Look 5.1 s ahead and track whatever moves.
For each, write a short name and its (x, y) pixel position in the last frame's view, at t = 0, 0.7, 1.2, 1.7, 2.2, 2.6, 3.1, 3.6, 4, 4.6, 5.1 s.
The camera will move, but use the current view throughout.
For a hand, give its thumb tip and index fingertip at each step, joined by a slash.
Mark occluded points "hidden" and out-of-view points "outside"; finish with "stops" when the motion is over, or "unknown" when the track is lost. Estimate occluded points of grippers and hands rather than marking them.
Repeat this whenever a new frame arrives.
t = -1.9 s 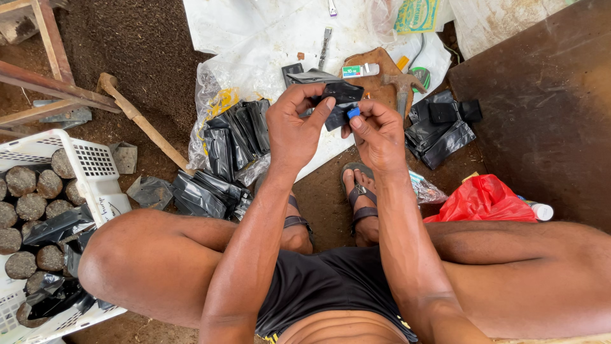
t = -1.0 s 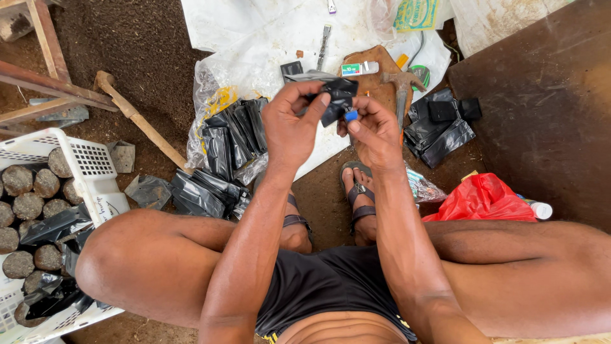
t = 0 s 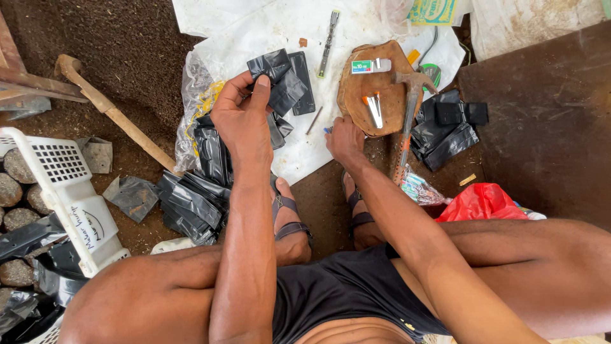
lime-green tipped stapler: (328, 43) (325, 26) (315, 86) (319, 86) (334, 92) (342, 129) (368, 146) (383, 150) (378, 155) (373, 159) (376, 154)
folded black plastic bag: (277, 78) (265, 68) (265, 65) (263, 68) (270, 75) (313, 93) (342, 113) (351, 118) (354, 122) stops
left hand: (265, 79)/(260, 75) (252, 70)/(247, 66) (253, 68)/(248, 63) (249, 70)/(246, 66) (258, 76)/(254, 73) (300, 92)/(296, 87) (330, 108)/(326, 99) (341, 116)/(338, 105) (341, 119)/(338, 109) (340, 119)/(338, 111) (344, 123)/(342, 111)
right hand: (326, 136)/(338, 125) (315, 71)/(325, 53) (327, 102)/(330, 95) (322, 98)/(327, 97) (327, 103)/(337, 103) (333, 135)/(341, 129) (354, 150)/(366, 144) (363, 161)/(378, 138) (391, 167)/(375, 120) (379, 173)/(366, 140) (380, 168)/(373, 138)

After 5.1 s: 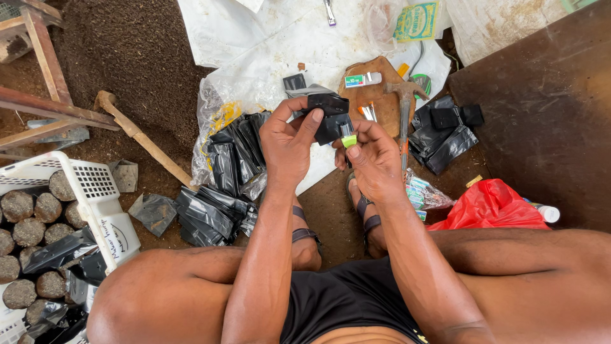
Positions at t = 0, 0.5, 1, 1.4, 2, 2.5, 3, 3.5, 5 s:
lime-green tipped stapler: (347, 136) (349, 135) (354, 137) (345, 145) (343, 143) (354, 141) (318, 120) (224, 159) (302, 108)
folded black plastic bag: (329, 115) (332, 117) (332, 119) (340, 117) (345, 118) (329, 115) (276, 134) (169, 167) hidden
stack of black plastic bags: (294, 84) (294, 84) (294, 84) (294, 84) (294, 84) (294, 84) (294, 84) (294, 84) (285, 104)
left hand: (319, 113)/(317, 104) (322, 116)/(321, 107) (322, 116)/(319, 110) (325, 114)/(321, 111) (331, 118)/(328, 118) (318, 113)/(315, 107) (269, 132)/(264, 123) (161, 181)/(140, 168) (272, 144)/(267, 141)
right hand: (353, 148)/(348, 126) (354, 146)/(349, 129) (363, 140)/(352, 134) (352, 147)/(342, 140) (349, 145)/(342, 139) (367, 140)/(345, 133) (308, 120)/(296, 122) (209, 180)/(214, 175) (291, 121)/(298, 118)

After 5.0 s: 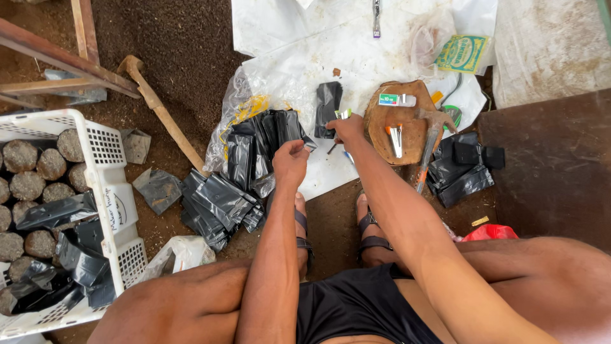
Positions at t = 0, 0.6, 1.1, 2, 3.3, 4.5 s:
lime-green tipped stapler: (343, 116) (417, 108) (553, 145) (495, 195) (536, 230) (516, 303)
stack of black plastic bags: (327, 109) (365, 86) (442, 70) (379, 112) (402, 116) (456, 187)
left hand: (307, 149)/(301, 143) (370, 100)/(346, 52) (467, 98)/(491, 32) (390, 159)/(411, 110) (434, 186)/(443, 133) (500, 184)/(545, 130)
right hand: (328, 126)/(336, 125) (390, 126)/(398, 102) (486, 150)/(516, 113) (450, 186)/(460, 186) (475, 231)/(490, 197) (454, 299)/(488, 265)

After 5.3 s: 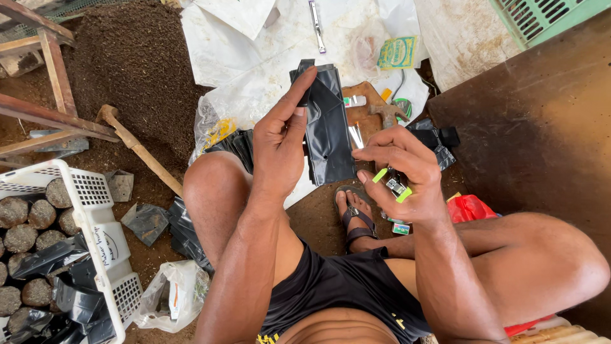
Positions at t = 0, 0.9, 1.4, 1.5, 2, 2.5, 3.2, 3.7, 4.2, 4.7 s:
lime-green tipped stapler: (393, 184) (434, 157) (568, 86) (529, 64) (371, 103) (326, 148) (329, 124) stops
stack of black plastic bags: (325, 124) (330, 99) (322, 24) (334, 16) (337, 4) (330, 12) (355, 70) (360, 72) (342, 68) (345, 65)
left hand: (305, 106)/(309, 73) (316, 103)/(309, 68) (307, 65)/outside (311, 56)/outside (320, 5)/outside outside (358, 53)/(348, 49) (345, 73)/(352, 75) (328, 75)/(340, 79) (329, 85)/(342, 74)
right hand: (362, 173)/(358, 152) (383, 147)/(395, 101) (503, 94)/(505, 66) (478, 80)/(476, 57) (373, 118)/(369, 102) (335, 150)/(334, 140) (370, 80)/(356, 83) (364, 86)/(360, 81) (344, 95)/(347, 71) (346, 90)/(348, 74)

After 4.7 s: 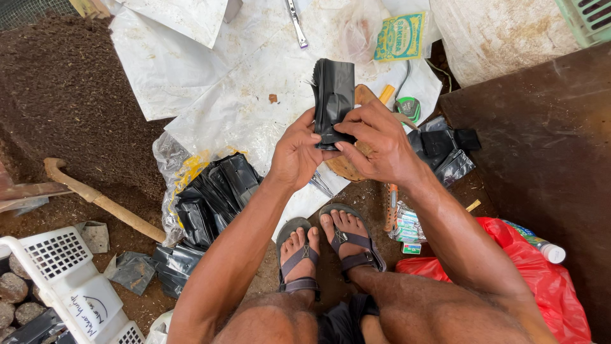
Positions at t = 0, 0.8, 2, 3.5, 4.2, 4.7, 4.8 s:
left hand: (315, 135)/(332, 106) (326, 152)/(331, 107) (341, 143)/(329, 99) (339, 137)/(343, 134) (343, 142)/(346, 128) stops
right hand: (339, 147)/(340, 128) (344, 148)/(341, 126) (349, 130)/(347, 120) (351, 136)/(353, 120) (367, 130)/(364, 122) (358, 144)/(359, 119) (357, 141)/(360, 119)

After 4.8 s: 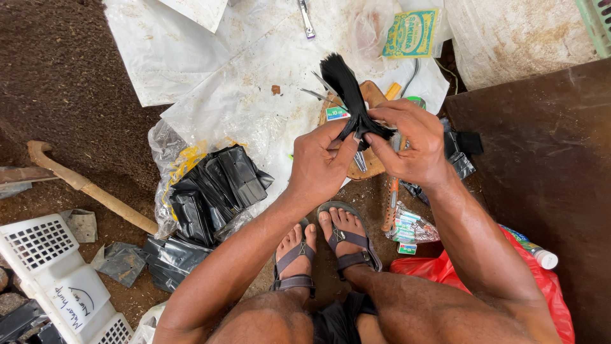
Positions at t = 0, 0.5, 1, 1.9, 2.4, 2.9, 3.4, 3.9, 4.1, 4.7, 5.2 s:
stack of black plastic bags: (351, 100) (351, 103) (333, 126) (290, 131) (273, 131) (275, 119) (331, 117) stops
thin stack of black plastic bags: hidden hidden hidden (303, 81) (286, 8) (274, 50) stops
left hand: (354, 137)/(358, 123) (355, 129)/(355, 127) (339, 133)/(336, 140) (279, 138)/(287, 137) (265, 147)/(274, 148) (270, 137)/(278, 137) (318, 144)/(327, 136) (338, 152)/(337, 131) (337, 152)/(336, 132) (339, 148)/(341, 134) (344, 150)/(344, 135)
right hand: (369, 135)/(375, 112) (367, 125)/(373, 114) (346, 130)/(349, 125) (307, 74)/(309, 71) (301, 2)/outside (294, 87)/(280, 65) (330, 156)/(333, 124) (346, 150)/(344, 124) (348, 150)/(344, 125) (358, 133)/(349, 123) (351, 141)/(349, 123)

